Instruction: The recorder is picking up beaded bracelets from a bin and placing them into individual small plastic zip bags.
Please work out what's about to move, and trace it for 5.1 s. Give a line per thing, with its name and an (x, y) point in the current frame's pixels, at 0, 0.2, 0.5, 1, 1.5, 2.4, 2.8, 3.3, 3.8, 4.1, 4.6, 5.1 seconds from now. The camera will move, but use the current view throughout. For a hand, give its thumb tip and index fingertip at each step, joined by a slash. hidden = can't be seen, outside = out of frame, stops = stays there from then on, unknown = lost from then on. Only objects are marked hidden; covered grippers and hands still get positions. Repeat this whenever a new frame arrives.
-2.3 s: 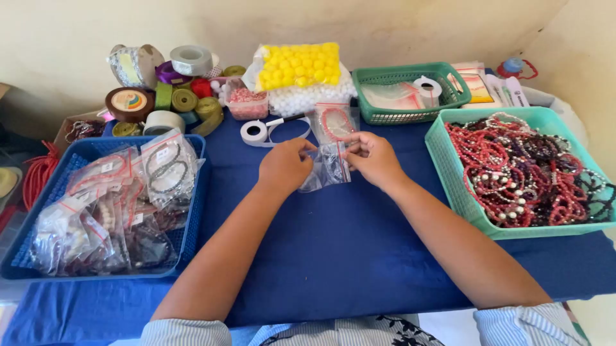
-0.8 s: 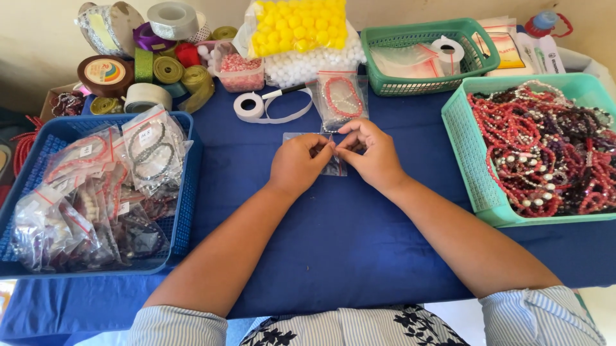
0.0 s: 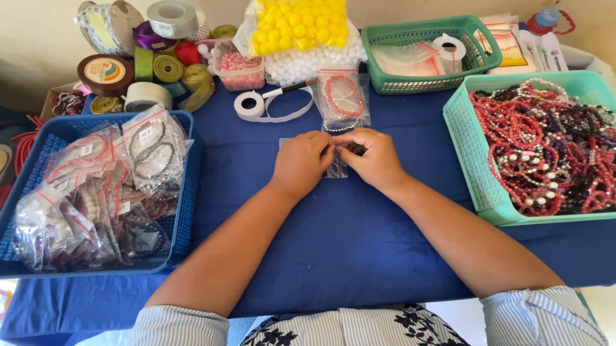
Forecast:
small clear zip bag: (327, 161) (327, 161) (327, 161) (330, 161) (334, 163) (326, 161) (324, 158) (325, 161) (330, 162) (342, 164) (325, 161) (325, 161)
left hand: (332, 148)/(326, 147) (332, 148)/(326, 147) (331, 148)/(324, 148) (333, 150)/(325, 149) (336, 146)/(331, 138) (334, 146)/(330, 144) (331, 140)/(326, 139) (331, 142)/(328, 141) (333, 146)/(329, 143) (340, 156)/(338, 142) (394, 158)/(399, 136) (485, 112)/(480, 105)
right hand: (338, 150)/(334, 140) (337, 150)/(333, 141) (337, 151)/(334, 141) (341, 148)/(336, 139) (342, 145)/(337, 134) (336, 155)/(338, 128) (332, 167)/(338, 120) (338, 149)/(337, 132) (343, 142)/(339, 134) (350, 154)/(342, 137) (414, 144)/(411, 121) (516, 101)/(515, 88)

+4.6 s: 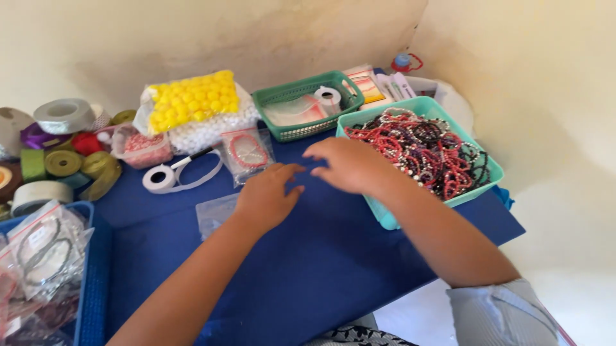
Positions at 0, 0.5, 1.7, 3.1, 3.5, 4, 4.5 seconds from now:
red bracelet with white accent beads: hidden hidden (371, 122) (250, 193) (247, 203) stops
left hand: (301, 190)/(302, 171) (365, 138)/(361, 133) (362, 138)/(362, 119) (237, 181)/(240, 177) (235, 189)/(232, 186) (240, 188)/(239, 183) (235, 188)/(235, 182)
right hand: (315, 175)/(308, 156) (389, 124)/(386, 115) (380, 117)/(378, 115) (267, 180)/(262, 166) (267, 182)/(266, 178) (264, 182)/(259, 176) (257, 188)/(255, 174)

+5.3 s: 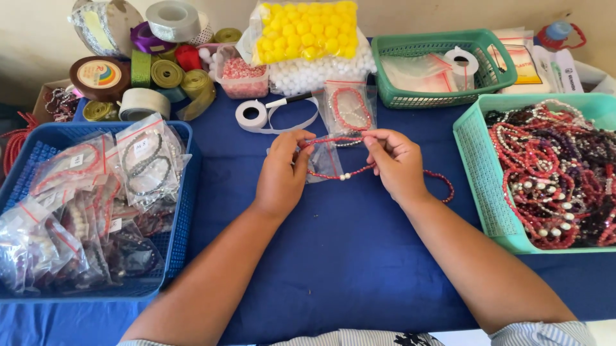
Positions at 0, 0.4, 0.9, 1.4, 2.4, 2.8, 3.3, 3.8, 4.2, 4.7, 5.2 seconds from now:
small clear zip bag: (316, 163) (316, 163) (316, 163) (316, 165) (319, 168) (325, 172) (328, 172) (323, 168) stops
red bracelet with white accent beads: (339, 159) (334, 165) (343, 159) (354, 164) (355, 181) (355, 181) (355, 181) (370, 172) (367, 172) (358, 173) (365, 159)
left hand: (311, 147)/(311, 136) (314, 153)/(320, 148) (319, 160)/(323, 143) (334, 185)/(317, 132) (340, 196)/(324, 149) (343, 202)/(333, 151) (343, 198)/(335, 150) (338, 190)/(329, 148) (341, 190)/(331, 148) (341, 190)/(330, 149) (340, 186)/(327, 144)
right hand: (368, 140)/(363, 135) (351, 168)/(351, 158) (353, 176)/(355, 172) (376, 157)/(380, 160) (348, 167)/(347, 161) (339, 174)/(343, 165) (343, 164)/(348, 163) (398, 196)/(382, 177) (394, 190)/(396, 183) (373, 176)/(376, 170) (381, 168)/(382, 158)

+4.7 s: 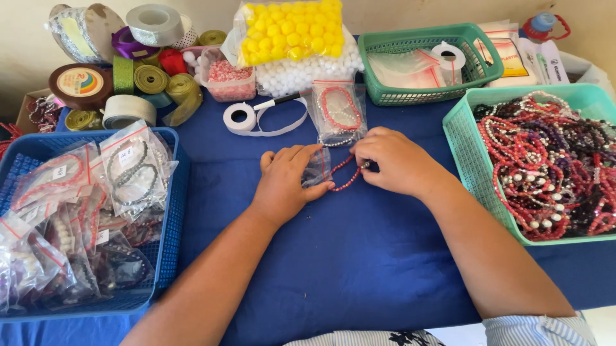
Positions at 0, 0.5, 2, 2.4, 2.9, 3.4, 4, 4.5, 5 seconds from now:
small clear zip bag: (315, 167) (312, 164) (316, 171) (317, 174) (318, 172) (329, 183) (332, 200) (324, 198) (326, 204)
red bracelet with white accent beads: (347, 171) (354, 156) (347, 157) (347, 161) (334, 167) (344, 164) (343, 174) (334, 178) (336, 181)
left hand: (332, 189)/(319, 147) (330, 184)/(316, 142) (335, 199)/(326, 141) (335, 207)/(329, 142) (339, 191)/(323, 140) (336, 182)/(333, 139) (332, 170)/(333, 169) (322, 162)/(320, 164) (331, 173)/(321, 170)
right hand: (364, 173)/(366, 167) (372, 164)/(371, 155) (362, 154)/(360, 147) (364, 153)/(360, 147) (343, 164)/(340, 153) (354, 149)/(352, 142) (355, 158)/(346, 154) (346, 170)/(339, 150) (345, 170)/(340, 148)

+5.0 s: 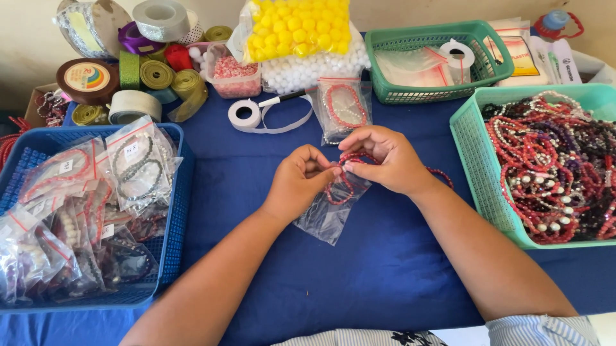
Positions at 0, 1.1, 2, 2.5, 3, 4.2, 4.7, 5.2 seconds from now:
small clear zip bag: (331, 202) (323, 194) (332, 199) (331, 191) (330, 192) (336, 182) stops
red bracelet with white accent beads: (342, 179) (332, 175) (339, 176) (332, 183) (331, 186) stops
left hand: (336, 171)/(326, 167) (325, 155)/(319, 156) (332, 161)/(324, 160) (329, 158)/(322, 159) (328, 161)/(323, 143) (335, 159)/(324, 137) (330, 157)/(334, 156) (327, 160)/(317, 134)
right hand: (350, 168)/(345, 145) (353, 157)/(353, 148) (353, 148)/(356, 133) (347, 153)/(346, 143) (347, 158)/(345, 153) (348, 156)/(344, 156) (348, 150)/(345, 131) (348, 153)/(345, 136)

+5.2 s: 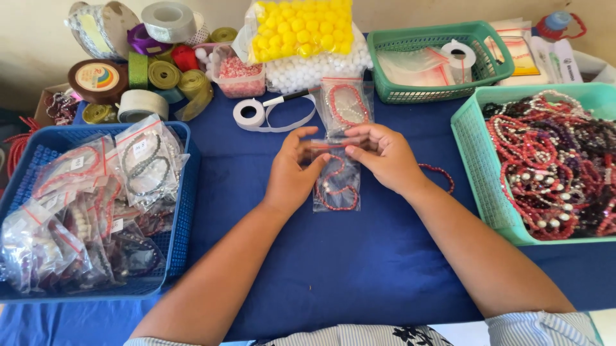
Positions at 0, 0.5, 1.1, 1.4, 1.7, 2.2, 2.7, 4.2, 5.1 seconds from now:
small red beaded bracelet: (435, 180) (435, 180) (426, 176) (420, 172) (371, 155) (336, 153) (336, 142) (333, 143) (350, 121)
left hand: (328, 157)/(318, 132) (375, 191)/(379, 180) (414, 164)/(411, 161) (406, 159)/(405, 155) (357, 144)/(354, 136) (326, 142)/(322, 140) (322, 136)/(319, 133) (323, 139)/(326, 131) (322, 152)/(323, 148)
right hand: (349, 151)/(346, 134) (413, 156)/(414, 145) (441, 166)/(439, 167) (434, 162)/(429, 159) (378, 144)/(376, 138) (343, 143)/(342, 135) (353, 136)/(344, 128) (348, 139)/(346, 134) (369, 117)/(363, 109)

